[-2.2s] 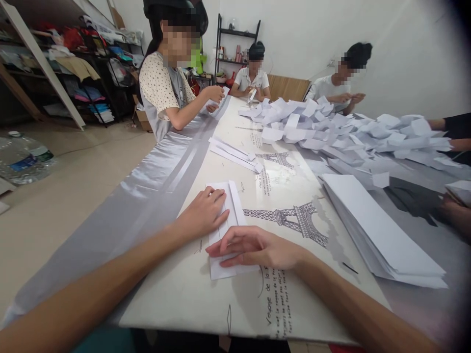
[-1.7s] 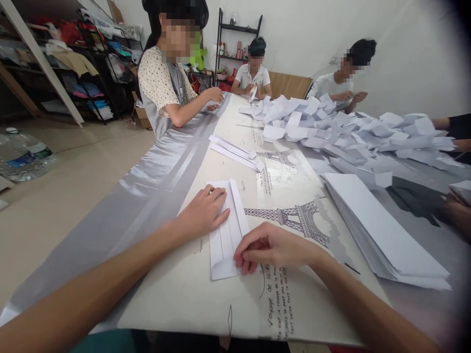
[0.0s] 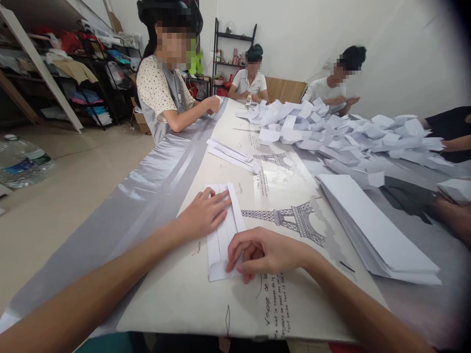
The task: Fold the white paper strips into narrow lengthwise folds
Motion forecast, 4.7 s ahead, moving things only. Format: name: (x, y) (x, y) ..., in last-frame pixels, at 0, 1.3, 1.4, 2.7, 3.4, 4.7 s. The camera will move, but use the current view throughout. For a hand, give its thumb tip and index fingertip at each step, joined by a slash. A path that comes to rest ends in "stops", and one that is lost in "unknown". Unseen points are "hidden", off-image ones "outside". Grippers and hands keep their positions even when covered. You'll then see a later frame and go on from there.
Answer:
narrow folded white paper strip: (236, 221) (233, 208) (232, 203) (228, 193) (223, 193) (226, 182)
left hand: (226, 211)/(233, 205) (226, 209)/(232, 200) (237, 226)/(244, 213) (229, 212)/(239, 215) (221, 200)/(229, 198) (197, 185)/(199, 173)
right hand: (239, 272)/(232, 265) (252, 226)/(252, 230) (250, 222)/(250, 225) (253, 215)/(247, 218) (253, 214)/(243, 216) (253, 202)/(251, 195)

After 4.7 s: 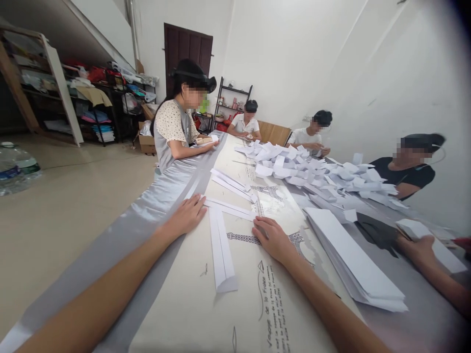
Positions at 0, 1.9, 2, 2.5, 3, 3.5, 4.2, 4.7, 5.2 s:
narrow folded white paper strip: (230, 209) (228, 188) stops
long white paper sheet: (348, 250) (341, 249) (339, 248) (337, 247) (284, 234) (260, 242) (260, 239) (267, 244) (260, 247)
left hand: (205, 209)/(207, 199) (218, 222)/(217, 209) (218, 222)/(217, 209) (217, 222)/(216, 210) (229, 219)/(233, 217) (243, 222)/(239, 231) (241, 216)/(239, 227) (243, 218)/(231, 232) (238, 217)/(231, 229)
right hand: (255, 228)/(252, 223) (327, 237)/(326, 239) (327, 235)/(324, 237) (323, 229)/(330, 240) (287, 212)/(286, 221) (260, 220)/(257, 226) (250, 218)/(243, 215) (248, 227)/(239, 221) (242, 234)/(235, 230)

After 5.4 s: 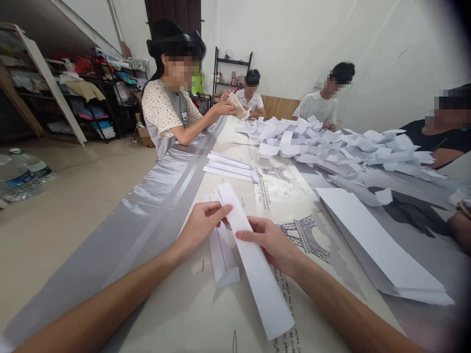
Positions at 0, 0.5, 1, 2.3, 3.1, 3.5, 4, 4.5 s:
long white paper sheet: (252, 253) (247, 267) (251, 268) (249, 269) (250, 268) (252, 268) (246, 250) (246, 251)
left hand: (233, 206)/(228, 223) (235, 209)/(222, 227) (238, 213)/(221, 229) (231, 203)/(229, 216) (232, 206)/(231, 220) (236, 215)/(230, 229) (226, 202)/(226, 212) (227, 202)/(225, 213)
right hand: (236, 234)/(229, 222) (234, 246)/(225, 225) (238, 232)/(235, 233) (234, 237)/(236, 239) (234, 237)/(239, 241) (236, 235)/(245, 240) (237, 236)/(238, 237) (238, 238)/(241, 239)

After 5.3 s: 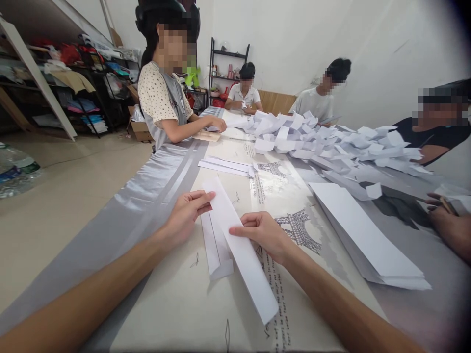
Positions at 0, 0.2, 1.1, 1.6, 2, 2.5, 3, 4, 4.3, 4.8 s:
long white paper sheet: (239, 244) (238, 246) (235, 253) (236, 253) (236, 252) (236, 252) (236, 251) (237, 252) (238, 250) (239, 248)
left hand: (217, 193)/(210, 205) (219, 194)/(216, 202) (220, 193)/(221, 197) (219, 192)/(220, 197) (217, 189)/(219, 196) (219, 191)/(220, 196) (220, 192)/(221, 197) (220, 194)/(223, 198) (228, 202)/(229, 206) (231, 206)/(235, 211)
right hand: (230, 231)/(234, 233) (230, 233)/(235, 235) (224, 239)/(237, 242) (224, 239)/(238, 243) (225, 239)/(238, 242) (226, 239)/(239, 242) (225, 239)/(238, 242) (227, 239)/(236, 242) (227, 236)/(237, 241) (228, 236)/(233, 238)

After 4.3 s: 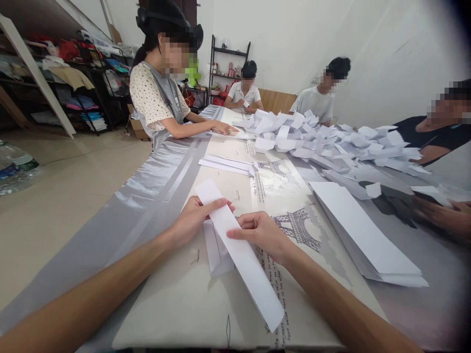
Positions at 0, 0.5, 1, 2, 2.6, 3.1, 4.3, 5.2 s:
long white paper sheet: (238, 247) (239, 245) (239, 243) (239, 243) (239, 243) (234, 236) (226, 221) (224, 215)
left hand: (228, 200)/(230, 204) (231, 204)/(235, 210) (230, 203)/(234, 208) (216, 184)/(218, 191) (230, 203)/(230, 206) (228, 202)/(223, 204) (229, 204)/(223, 208) (232, 207)/(223, 212)
right hand: (228, 234)/(237, 238) (229, 233)/(233, 236) (229, 233)/(231, 234) (228, 234)/(234, 236) (230, 232)/(233, 234) (229, 232)/(237, 241) (231, 226)/(237, 234) (232, 225)/(232, 231)

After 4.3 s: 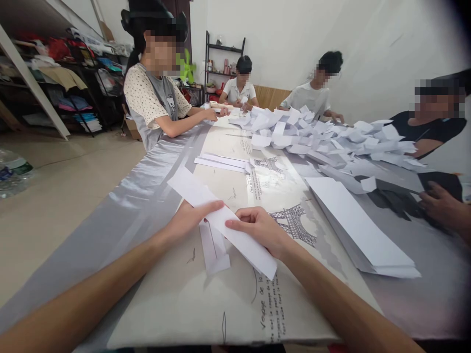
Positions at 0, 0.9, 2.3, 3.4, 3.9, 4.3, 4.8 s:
long white paper sheet: (222, 219) (219, 214) (210, 206) (207, 203) (202, 198) stops
right hand: (226, 224)/(232, 232) (226, 223)/(228, 229) (224, 225)/(227, 232) (225, 225)/(224, 232) stops

